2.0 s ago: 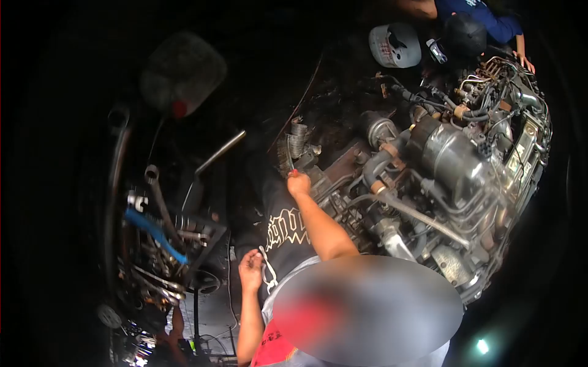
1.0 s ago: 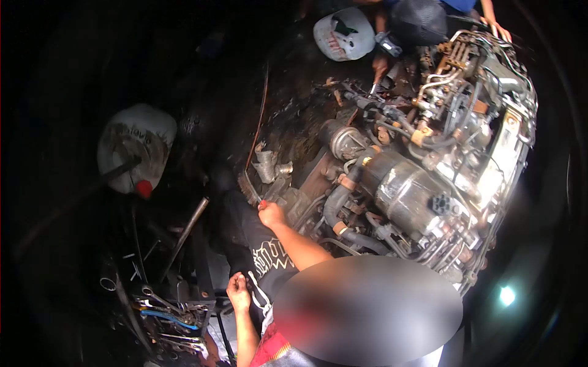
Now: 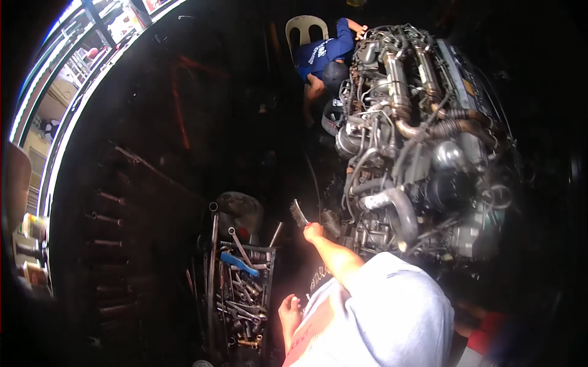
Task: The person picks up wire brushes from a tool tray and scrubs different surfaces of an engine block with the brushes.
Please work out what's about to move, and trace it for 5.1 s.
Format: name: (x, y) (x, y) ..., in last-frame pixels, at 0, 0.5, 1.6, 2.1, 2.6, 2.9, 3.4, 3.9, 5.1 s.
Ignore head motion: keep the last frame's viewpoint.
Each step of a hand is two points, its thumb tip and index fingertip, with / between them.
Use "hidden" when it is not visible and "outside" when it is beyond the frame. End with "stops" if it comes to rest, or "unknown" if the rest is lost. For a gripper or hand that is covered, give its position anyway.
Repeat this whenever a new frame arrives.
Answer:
wire brush with red handle: (302, 218) (344, 263) (357, 271) (359, 270) (359, 272) (336, 261) (317, 238) (336, 122) (315, 139)
left hand: (295, 296)/(295, 293) (292, 314)/(292, 311) (297, 326)/(298, 329) (298, 323)/(300, 328) (301, 322)/(303, 324) (332, 286)/(333, 286) (340, 251)/(334, 243) (343, 140)/(339, 136) (311, 147)/(313, 149)
right hand: (306, 223)/(307, 226) (348, 268)/(350, 270) (364, 276)/(366, 275) (364, 276)/(367, 276) (365, 278)/(366, 277) (349, 275)/(346, 269) (382, 277)/(382, 253) (449, 234)/(453, 212) (481, 186)/(476, 193)

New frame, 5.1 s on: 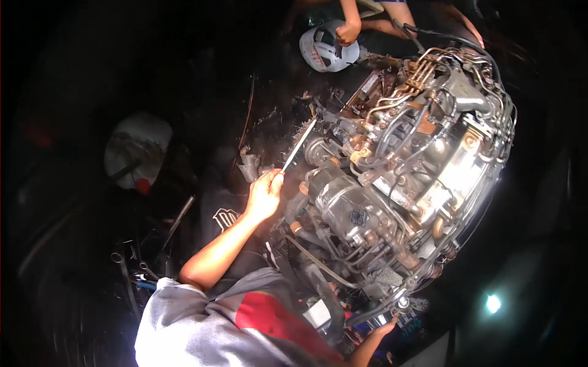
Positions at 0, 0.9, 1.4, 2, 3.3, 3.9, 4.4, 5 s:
wire brush with red handle: (293, 154) (291, 134) (289, 152) (356, 149) (501, 193) (498, 149) (477, 154) (427, 87)
left hand: (281, 175)/(280, 169) (284, 147)/(285, 151) (284, 167)/(284, 168) (340, 168)/(334, 165) (498, 192)/(499, 175) (489, 150)/(477, 148) (470, 154)/(458, 141) (418, 93)/(407, 90)
right hand: (397, 313)/(393, 307) (395, 317)/(391, 307) (392, 315)/(388, 310) (399, 313)/(390, 318) (390, 315)/(383, 318) (384, 314)/(376, 316) (391, 320)/(389, 319) (467, 174)/(479, 173)

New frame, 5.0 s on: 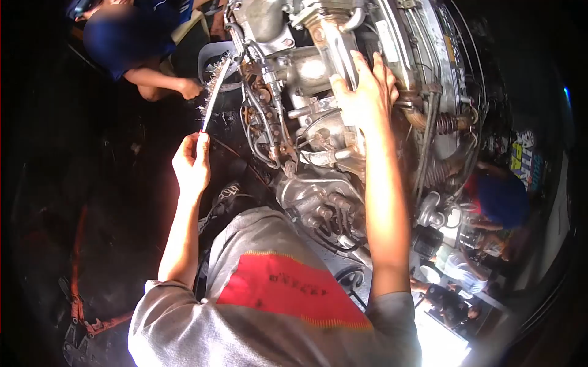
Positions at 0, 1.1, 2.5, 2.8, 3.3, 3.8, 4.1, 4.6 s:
wire brush with red handle: (210, 106) (226, 107) (390, 4) (385, 11) (429, 38) (398, 10) (398, 15) (400, 26)
left hand: (206, 133)/(206, 135) (218, 137)/(221, 139) (388, 13)/(392, 31) (390, 27)/(391, 39) (428, 75)/(427, 61) outside outside outside
right hand: (339, 78)/(355, 51) (348, 91)/(364, 64) (433, 297)/(435, 297) (442, 273)/(447, 270) (420, 76)/(426, 60) (406, 24)/(408, 25) (406, 32)/(407, 31) (412, 43)/(411, 38)

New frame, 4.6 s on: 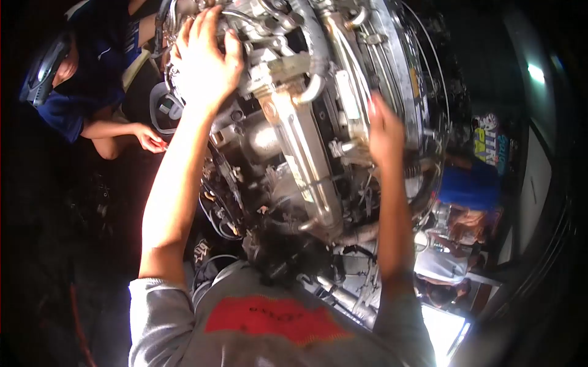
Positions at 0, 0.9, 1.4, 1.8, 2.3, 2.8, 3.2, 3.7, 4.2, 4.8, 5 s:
wire brush with red handle: (364, 81) (422, 189) (416, 217) (301, 250) (199, 192) (130, 171) (141, 172) (142, 191) (165, 171) (162, 190) (145, 188)
left hand: (234, 28)/(220, 4) (214, 219)/(183, 191) (160, 260)/(156, 259) (184, 264)/(184, 254) (206, 240)/(210, 235) (132, 201)/(127, 199) (135, 199)/(131, 198) (129, 216)/(128, 215) (149, 206)/(146, 208) (151, 218)/(151, 209) (138, 210)/(139, 205)
right hand: (376, 104)/(375, 93) (412, 225)/(409, 204) (402, 249)/(403, 229) (310, 282)/(315, 260) (215, 244)/(221, 220) (204, 229)/(210, 212) (200, 221)/(202, 206) (220, 232)/(226, 219) (230, 233)/(236, 221) (236, 242)/(241, 231) (229, 241)/(234, 229)

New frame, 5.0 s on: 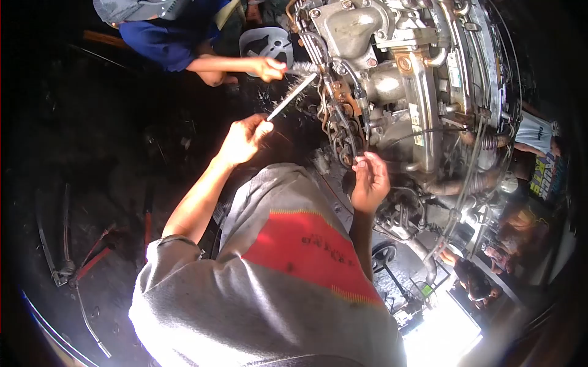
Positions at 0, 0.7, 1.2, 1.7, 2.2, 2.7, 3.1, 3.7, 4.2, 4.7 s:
wire brush with red handle: (283, 105) (299, 109) (296, 103) (294, 105) (305, 98) (317, 82) (295, 100) (292, 101) (291, 81) (375, 105)
left hand: (274, 123)/(269, 121) (288, 120)/(281, 130) (284, 118)/(279, 120) (280, 119)/(277, 119) (297, 105)/(285, 117) (323, 93)/(315, 90) (285, 114)/(278, 117) (280, 121)/(271, 123) (278, 105)/(261, 113) (357, 123)/(346, 115)
right hand: (363, 160)/(368, 151) (363, 158)/(367, 150) (370, 158)/(374, 150) (382, 163)/(386, 155) (378, 165)/(382, 161) (377, 174)/(379, 169) (381, 168)/(385, 163) (375, 166)/(381, 158) (379, 158)/(385, 151) (381, 174)/(386, 170)

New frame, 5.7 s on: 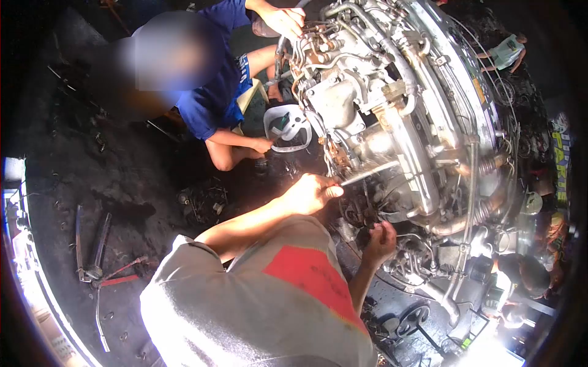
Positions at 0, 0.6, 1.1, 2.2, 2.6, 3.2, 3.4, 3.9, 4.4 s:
wire brush with red handle: (359, 176) (358, 180) (364, 186) (372, 187) (371, 180) (398, 190) (397, 192) (396, 195) (387, 197)
left hand: (343, 192)/(340, 184) (339, 194)/(335, 183) (344, 201)/(338, 194) (354, 203)/(350, 193) (357, 201)/(352, 199) (381, 211)/(386, 205) (381, 213)/(384, 205) (380, 223)/(381, 208) (375, 219)/(376, 197)
right hand: (380, 225)/(383, 219) (382, 228)/(385, 223) (381, 228)/(385, 225) (384, 228)/(388, 223) (373, 225)/(373, 221) (356, 228)/(359, 218) (359, 229)/(362, 216) (353, 223)/(357, 213) (359, 224)/(366, 218)

